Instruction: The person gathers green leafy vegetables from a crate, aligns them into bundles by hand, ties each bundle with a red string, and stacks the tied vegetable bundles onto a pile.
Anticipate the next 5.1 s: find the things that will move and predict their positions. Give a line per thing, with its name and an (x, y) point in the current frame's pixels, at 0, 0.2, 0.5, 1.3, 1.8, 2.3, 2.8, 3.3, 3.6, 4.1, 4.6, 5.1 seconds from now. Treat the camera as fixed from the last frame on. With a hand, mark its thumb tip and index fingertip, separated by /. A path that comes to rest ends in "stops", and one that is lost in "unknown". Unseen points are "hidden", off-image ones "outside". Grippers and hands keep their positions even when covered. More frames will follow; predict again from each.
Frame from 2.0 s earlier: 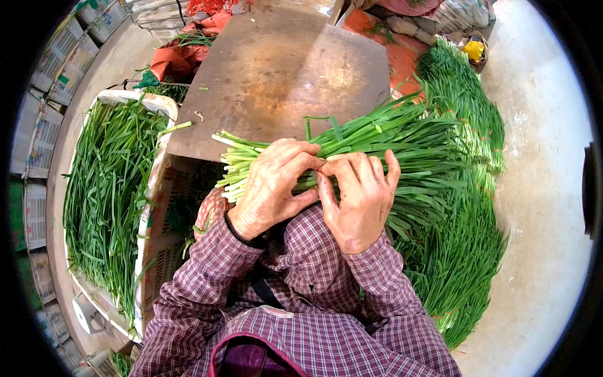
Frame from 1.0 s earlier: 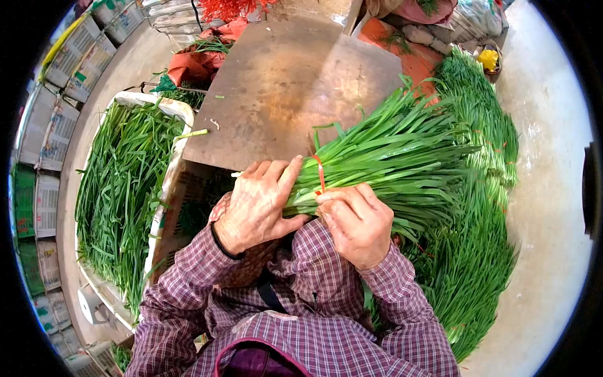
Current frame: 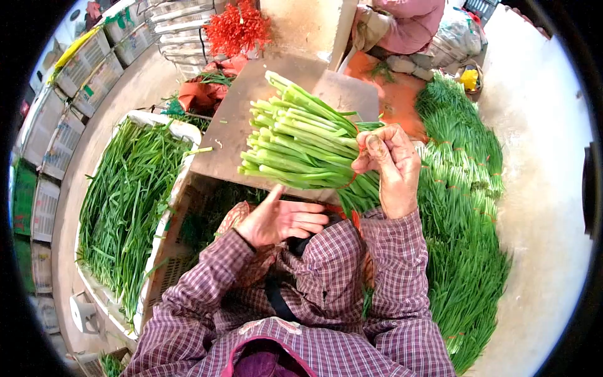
bundle of green chives: (325, 146) (303, 155) (294, 182) (286, 67) (292, 49) (285, 65) (346, 93) (359, 128) (362, 130) (339, 121) (334, 131) (340, 127)
red string: (358, 151) (351, 178) (250, 231) hidden hidden (295, 121) (310, 125) (313, 129) (327, 144) (309, 138) (304, 134) (308, 139)
left hand: (280, 178)/(319, 209) (309, 166)/(346, 197) (254, 121)/(307, 129) (230, 122)/(237, 106) (282, 106)/(288, 97) (262, 107)/(278, 95) (326, 57)/(332, 67) (299, 183)/(301, 116) (293, 173)/(299, 115) (291, 170)/(285, 122) (292, 162)/(284, 124) (294, 165)/(287, 118)
right hand: (371, 136)/(367, 142) (367, 136)/(362, 142) (289, 256)/(286, 261) (333, 120)/(332, 117) (335, 93)/(332, 97) (319, 111)/(316, 115) (331, 140)/(331, 139) (319, 129)/(320, 134) (321, 116)/(324, 122) (290, 102)/(293, 109) (303, 101)/(303, 98) (327, 134)/(331, 128)

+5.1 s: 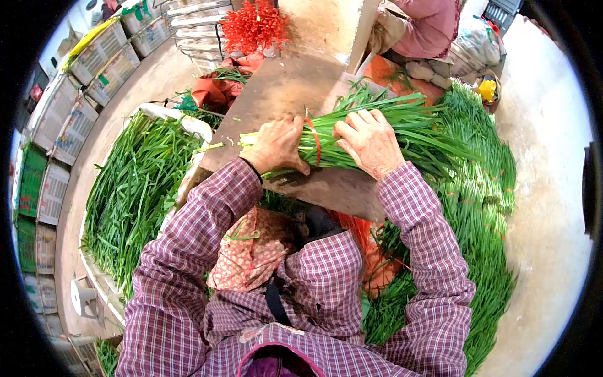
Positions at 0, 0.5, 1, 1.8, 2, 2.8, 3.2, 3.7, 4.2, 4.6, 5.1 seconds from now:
bundle of green chives: (353, 134) (357, 134) (357, 133) (359, 143) (356, 144) (354, 145) (358, 146) (362, 146) (349, 144) (336, 145) (341, 149)
red string: (316, 141) (316, 141) (316, 141) (316, 141) (316, 141) (320, 153) (318, 153) (318, 154) (312, 140) (303, 153) (304, 159)
left hand: (304, 170)/(299, 121) (314, 178)/(297, 121) (317, 156)/(304, 113) (318, 179)/(304, 117) (318, 184)/(304, 118) (296, 193)/(274, 120) (316, 177)/(304, 127) (314, 174)/(305, 137) (307, 169)/(305, 116) (306, 146)/(304, 124) (302, 134)/(298, 134)
right hand: (339, 141)/(344, 135) (349, 163)/(351, 158) (350, 161)/(353, 157) (367, 183)/(371, 180) (353, 144)/(355, 142) (316, 121)/(314, 121) (320, 122)/(317, 121) (323, 130)/(322, 128) (322, 111)/(318, 110) (310, 122)/(311, 121) (315, 120)/(314, 122)

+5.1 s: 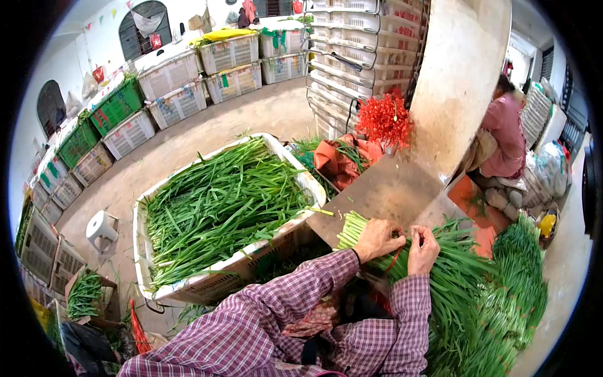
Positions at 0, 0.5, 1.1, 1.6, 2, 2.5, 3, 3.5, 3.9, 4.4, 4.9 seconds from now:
bundle of green chives: (424, 259) (426, 259) (427, 263) (425, 266) (431, 271) (436, 271) (429, 265) (429, 265) (424, 266) (400, 220) (376, 179)
red string: (396, 256) (396, 253) (392, 254) (395, 256) (392, 257) (394, 255) (396, 254) (395, 255) (387, 264) (381, 222) (378, 161)
left hand: (403, 238)/(398, 235) (380, 271)/(401, 225) (383, 266)/(390, 240) (393, 261)/(396, 238) (391, 261)/(398, 236) (383, 253)/(395, 234) (388, 258)/(396, 239) (391, 258)/(399, 238) (390, 259)/(406, 234) (400, 198)/(446, 191) (309, 160)/(273, 47)
right hand: (414, 230)/(413, 231) (409, 230)/(405, 230) (401, 244)/(397, 248) (396, 267)/(393, 266) (387, 272)/(394, 277) (402, 250)/(391, 248) (394, 271)/(397, 262) (392, 261)/(392, 260) (415, 281)/(423, 271) (395, 248)/(443, 169) (355, 197)/(451, 132)

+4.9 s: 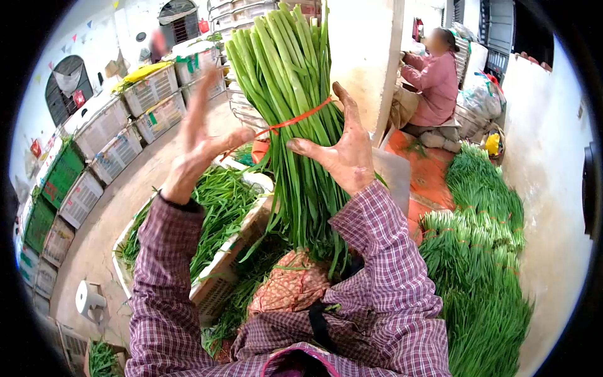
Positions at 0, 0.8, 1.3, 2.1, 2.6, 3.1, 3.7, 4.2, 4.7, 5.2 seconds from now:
bundle of green chives: (300, 132) (257, 166) (268, 185) (280, 203) (278, 209) (276, 211) (267, 203) (272, 203) (270, 200) (262, 192)
red string: (297, 120) (237, 149) (254, 163) (263, 184) (269, 188) (263, 191) (255, 184) (257, 184) (254, 181) (251, 172)
single chive leaf: hidden hidden hidden hidden hidden hidden hidden hidden (303, 123) (336, 63)
left hand: (254, 128)/(215, 69) (234, 137)/(245, 128) (260, 150)/(263, 135) (277, 170)/(277, 150) (280, 174)/(279, 161) (271, 167)/(275, 162) (246, 162)/(257, 157) (252, 160)/(260, 156) (250, 157)/(262, 146) (240, 150)/(248, 140)
right hand: (290, 147)/(340, 87) (264, 124)/(272, 101) (285, 122)/(288, 116) (273, 149)/(287, 134) (272, 145)/(279, 140) (276, 111)/(284, 111) (302, 151)/(305, 138) (285, 155)/(289, 148) (293, 113)/(294, 108) (367, 15)/(367, 13)

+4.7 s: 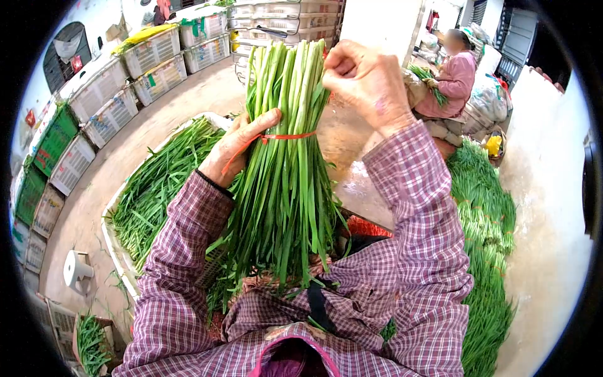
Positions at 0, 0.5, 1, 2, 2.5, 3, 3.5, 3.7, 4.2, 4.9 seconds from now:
bundle of green chives: (283, 165) (274, 156) (242, 128) (399, 153) (491, 276) (481, 340) outside outside outside hidden
red string: (285, 137) (276, 128) (218, 91) (458, 170) (493, 326) outside outside outside hidden hidden
single chive leaf: (320, 90) (368, 34) (350, 198) stops
left hand: (275, 111)/(284, 104) (260, 105)/(266, 97) (184, 78)/(215, 74) (370, 77)/(372, 68) (492, 331)/(532, 282) (500, 292)/(519, 269) (464, 216)/(463, 211) (450, 218)/(448, 214) (429, 236)/(428, 228) (323, 207)/(333, 203)
right hand: (328, 73)/(329, 67) outside (355, 149)/(355, 130) (404, 219)/(483, 180) (456, 287)/(480, 266) (483, 372)/(470, 371) outside outside (457, 366)/(464, 364) (403, 253)/(401, 253)

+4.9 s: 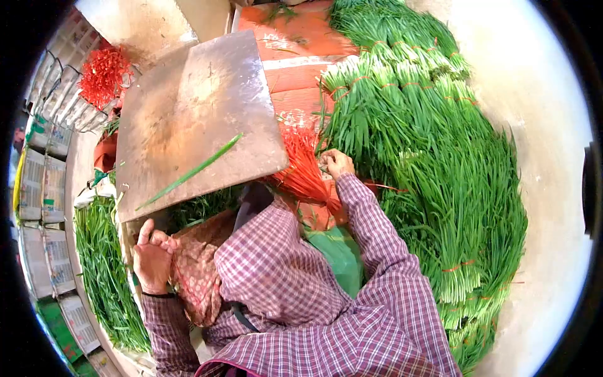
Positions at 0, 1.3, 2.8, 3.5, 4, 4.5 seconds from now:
red string: hidden hidden (164, 141) (147, 151) (125, 171) (83, 173)
loose bunch of green chives: hidden hidden (90, 243) (94, 232) (89, 232) (75, 245)
left hand: (133, 246)/(150, 218) (134, 260)/(146, 233) (83, 238)/(74, 237) (94, 235)/(82, 233) (90, 234)/(81, 234) (73, 253)/(68, 249)
right hand: (327, 157)/(326, 156) (318, 152)/(322, 144) (160, 120)/(162, 116) (147, 140)/(152, 138) (124, 152)/(126, 154) (77, 218)/(77, 202)

